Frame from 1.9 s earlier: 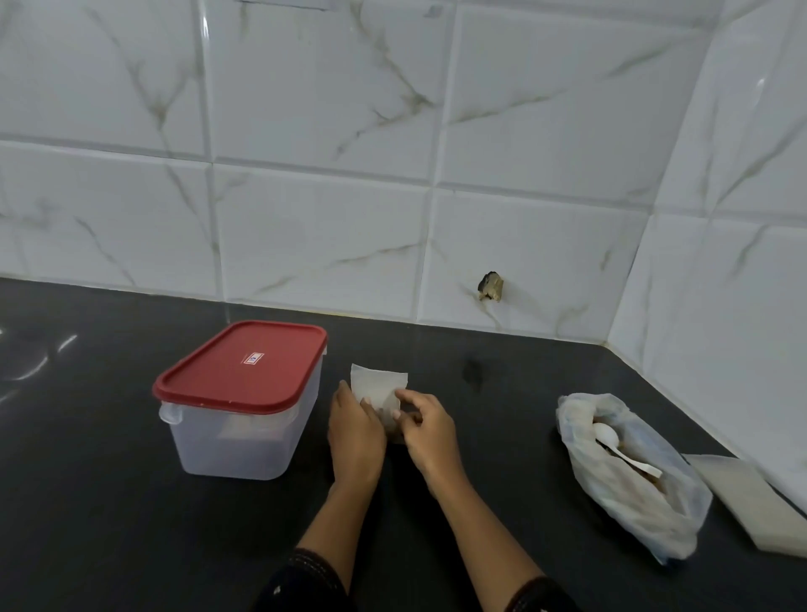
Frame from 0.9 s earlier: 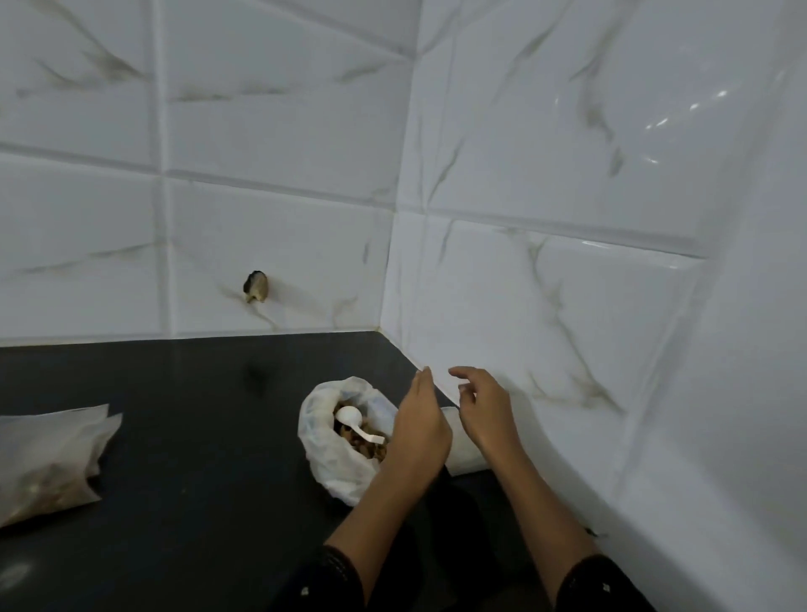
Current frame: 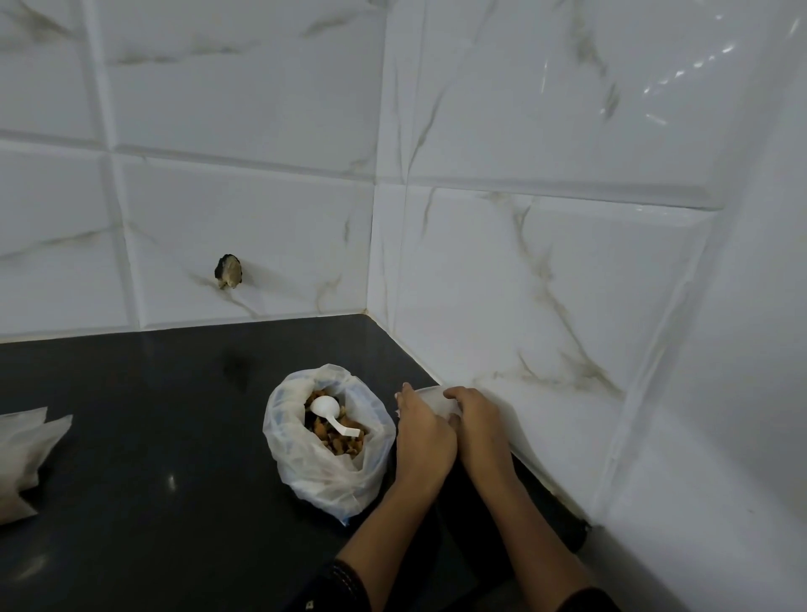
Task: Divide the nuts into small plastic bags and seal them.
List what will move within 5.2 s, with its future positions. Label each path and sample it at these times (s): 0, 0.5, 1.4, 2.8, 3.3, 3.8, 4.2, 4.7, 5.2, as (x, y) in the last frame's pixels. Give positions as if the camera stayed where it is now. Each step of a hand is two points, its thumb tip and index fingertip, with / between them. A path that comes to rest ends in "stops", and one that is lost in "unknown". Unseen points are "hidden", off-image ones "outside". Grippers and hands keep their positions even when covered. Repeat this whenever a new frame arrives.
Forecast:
small clear zip bag: (440, 405) (415, 387) (300, 386) (267, 420) (269, 416) (275, 415) (270, 415) (277, 398) (263, 402)
white plastic spoon: (333, 415) (333, 415) (333, 415) (323, 403) (313, 399) (316, 420) (333, 422) (346, 399) (289, 374)
left hand: (437, 419)/(401, 379) (380, 380)/(370, 339) (310, 359)/(303, 322) (285, 431)/(272, 390) (289, 428)/(275, 391) (297, 421)/(279, 388) (300, 402)/(287, 385) (307, 416)/(287, 375) (303, 411)/(285, 375)
right hand: (460, 412)/(447, 386) (436, 378)/(436, 328) (306, 334)/(308, 361) (339, 400)/(349, 400) (336, 401)/(328, 396) (332, 413)/(324, 413) (342, 413)/(337, 424) (371, 397)/(360, 402) (312, 367)/(295, 371)

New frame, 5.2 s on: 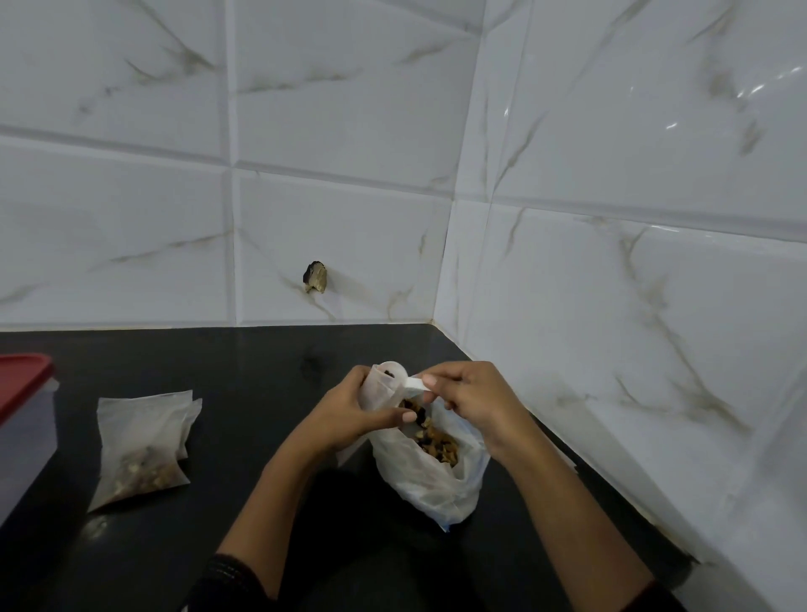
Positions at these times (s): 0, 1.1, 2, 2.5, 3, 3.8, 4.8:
small clear zip bag: (372, 404) (375, 405) (380, 429) (382, 429) (390, 430) (383, 427) (384, 412)
white plastic spoon: (406, 380) (434, 385) (433, 431) (439, 428) (433, 423) (439, 423) (454, 415)
left hand: (418, 416)/(394, 380) (408, 419)/(385, 379) (407, 430)/(376, 402) (406, 424)/(376, 395) (414, 417)/(384, 387) (408, 423)/(377, 393) (428, 413)/(388, 371)
right hand: (423, 375)/(408, 377) (463, 404)/(443, 387) (451, 417)/(455, 435) (459, 419)/(450, 428) (450, 426)/(442, 433) (468, 424)/(445, 423) (471, 415)/(456, 420)

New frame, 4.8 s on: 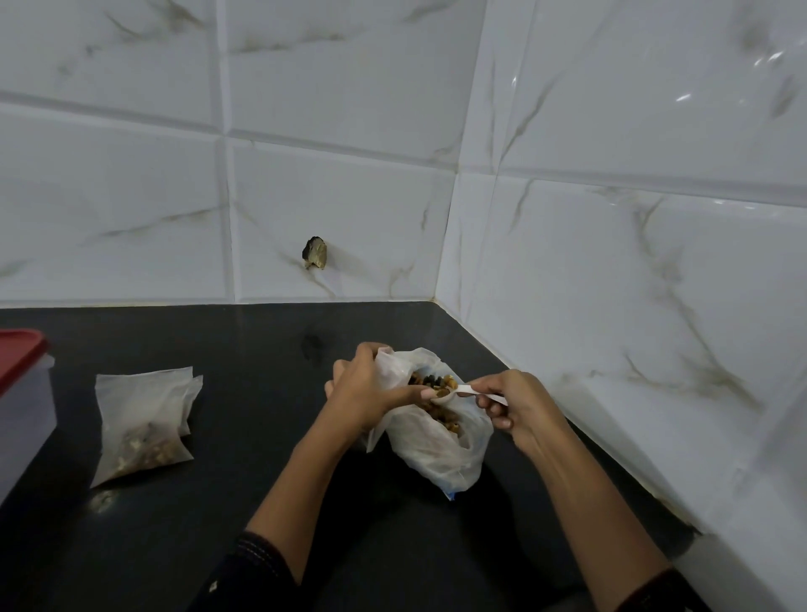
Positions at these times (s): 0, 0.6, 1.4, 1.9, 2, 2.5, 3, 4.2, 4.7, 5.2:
small clear zip bag: (388, 389) (383, 385) (379, 384) (379, 396) (375, 401) (375, 399) (382, 398) (386, 387) (378, 386) (378, 382)
white plastic spoon: (459, 391) (421, 360) (420, 350) (452, 396) (456, 393) (431, 394) (427, 402) (442, 350) (395, 358) (423, 349)
left hand: (433, 389)/(392, 347) (423, 392)/(399, 351) (422, 380)/(396, 343) (407, 414)/(387, 370) (398, 417)/(383, 372) (396, 416)/(380, 374) (416, 409)/(391, 366) (425, 398)/(396, 355) (419, 389)/(394, 353) (412, 380)/(393, 350)
right hand: (476, 391)/(461, 397) (437, 361)/(423, 362) (443, 355)/(425, 345) (471, 398)/(458, 388) (470, 394)/(462, 380) (450, 386)/(433, 383) (438, 396)/(441, 409) (464, 359)/(453, 359) (422, 361)/(401, 350) (450, 356)/(432, 347)

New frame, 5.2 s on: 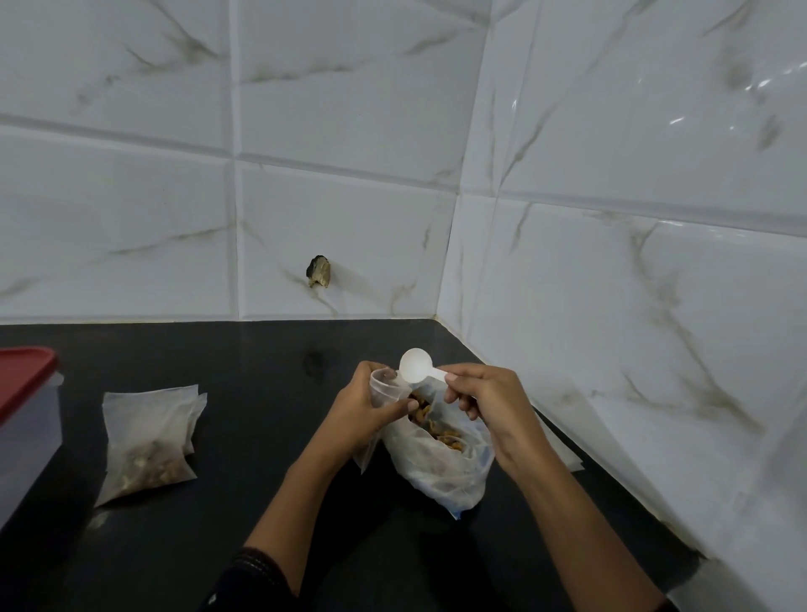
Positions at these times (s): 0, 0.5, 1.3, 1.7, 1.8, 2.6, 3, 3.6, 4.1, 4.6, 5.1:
small clear zip bag: (381, 401) (388, 410) (271, 399) (272, 406) (277, 407) (279, 409) (284, 407) (289, 409) stops
white plastic spoon: (426, 368) (423, 407) (426, 419) stops
left hand: (414, 399)/(396, 370) (423, 415)/(398, 385) (278, 373)/(258, 345) (269, 372)/(265, 361) (269, 372)/(267, 363) (276, 378)/(269, 363) (258, 372)/(269, 376) (269, 367)/(274, 369) (277, 380)/(279, 380) (280, 378)/(286, 381) (271, 376)/(278, 380)
right hand: (452, 376)/(435, 367) (431, 407)/(436, 419) (290, 372)/(295, 350) (297, 372)/(294, 370) (298, 372)/(294, 372) (299, 380)/(297, 382) (304, 375)/(300, 368) (316, 377)/(310, 380) (290, 381)/(293, 376) (312, 380)/(306, 382) (313, 380)/(311, 382)

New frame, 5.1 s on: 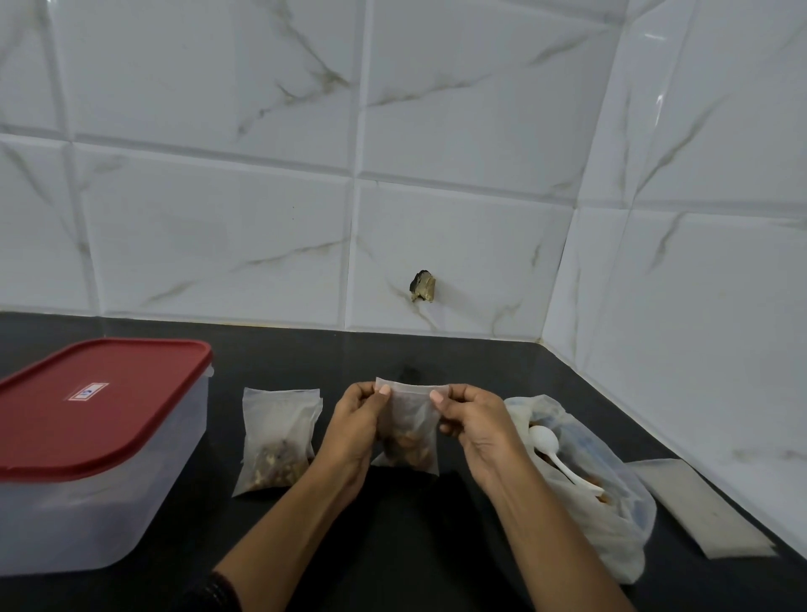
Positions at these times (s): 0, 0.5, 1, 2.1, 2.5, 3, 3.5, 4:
small clear zip bag: (409, 427) (410, 427) (414, 432) (406, 426) (409, 419) (364, 418) (286, 438) (292, 444)
left hand: (387, 387)/(395, 392) (389, 390)/(399, 394) (408, 389)/(411, 395) (385, 384)/(396, 398) (406, 410)/(391, 393) (343, 411)/(307, 366) (252, 443)/(218, 406) (258, 444)/(219, 397)
right hand: (429, 396)/(429, 398) (410, 397)/(410, 393) (420, 398)/(418, 398) (438, 392)/(429, 390) (423, 408)/(422, 409) (379, 414)/(393, 404) (307, 461)/(304, 424) (319, 452)/(326, 419)

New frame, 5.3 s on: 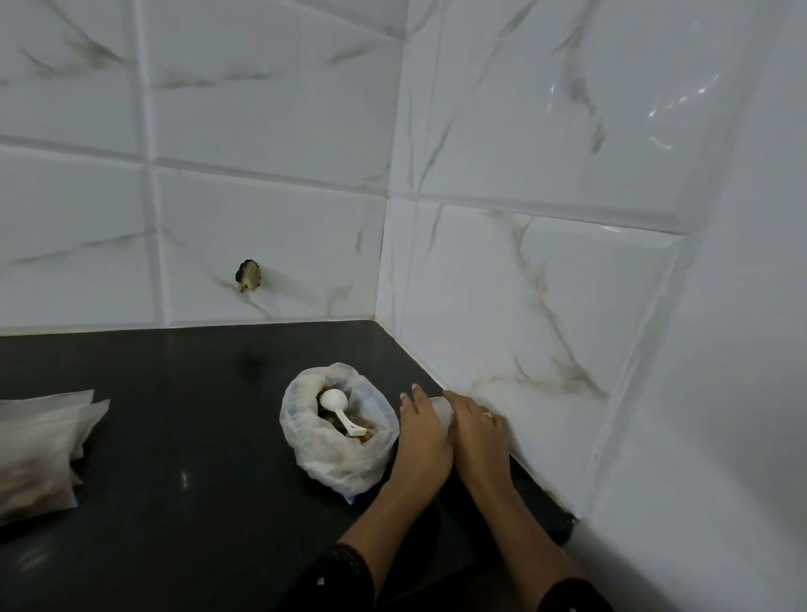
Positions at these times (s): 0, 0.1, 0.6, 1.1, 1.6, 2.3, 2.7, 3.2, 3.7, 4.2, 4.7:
small clear zip bag: (440, 414) (438, 413) (441, 412) (384, 383) (317, 390) (304, 388) (298, 396) (283, 413) (274, 425) stops
white plastic spoon: (340, 410) (340, 410) (340, 410) (340, 410) (340, 410) (340, 410) (340, 410) (336, 405) (322, 399) stops
left hand: (437, 425)/(411, 378) (439, 423)/(410, 384) (441, 423)/(418, 380) (359, 363)/(357, 344) (311, 368)/(315, 345) (332, 407)/(327, 355) (332, 404)/(329, 369) (311, 421)/(299, 383) (295, 436)/(291, 397) (297, 435)/(293, 396) (300, 431)/(297, 393)
right hand: (446, 421)/(440, 390) (444, 426)/(443, 395) (458, 413)/(456, 381) (407, 375)/(418, 333) (338, 360)/(345, 357) (319, 343)/(310, 377) (300, 365)/(286, 379) (344, 422)/(345, 417) (329, 415)/(331, 404) (342, 407)/(330, 407) (343, 401)/(336, 399)

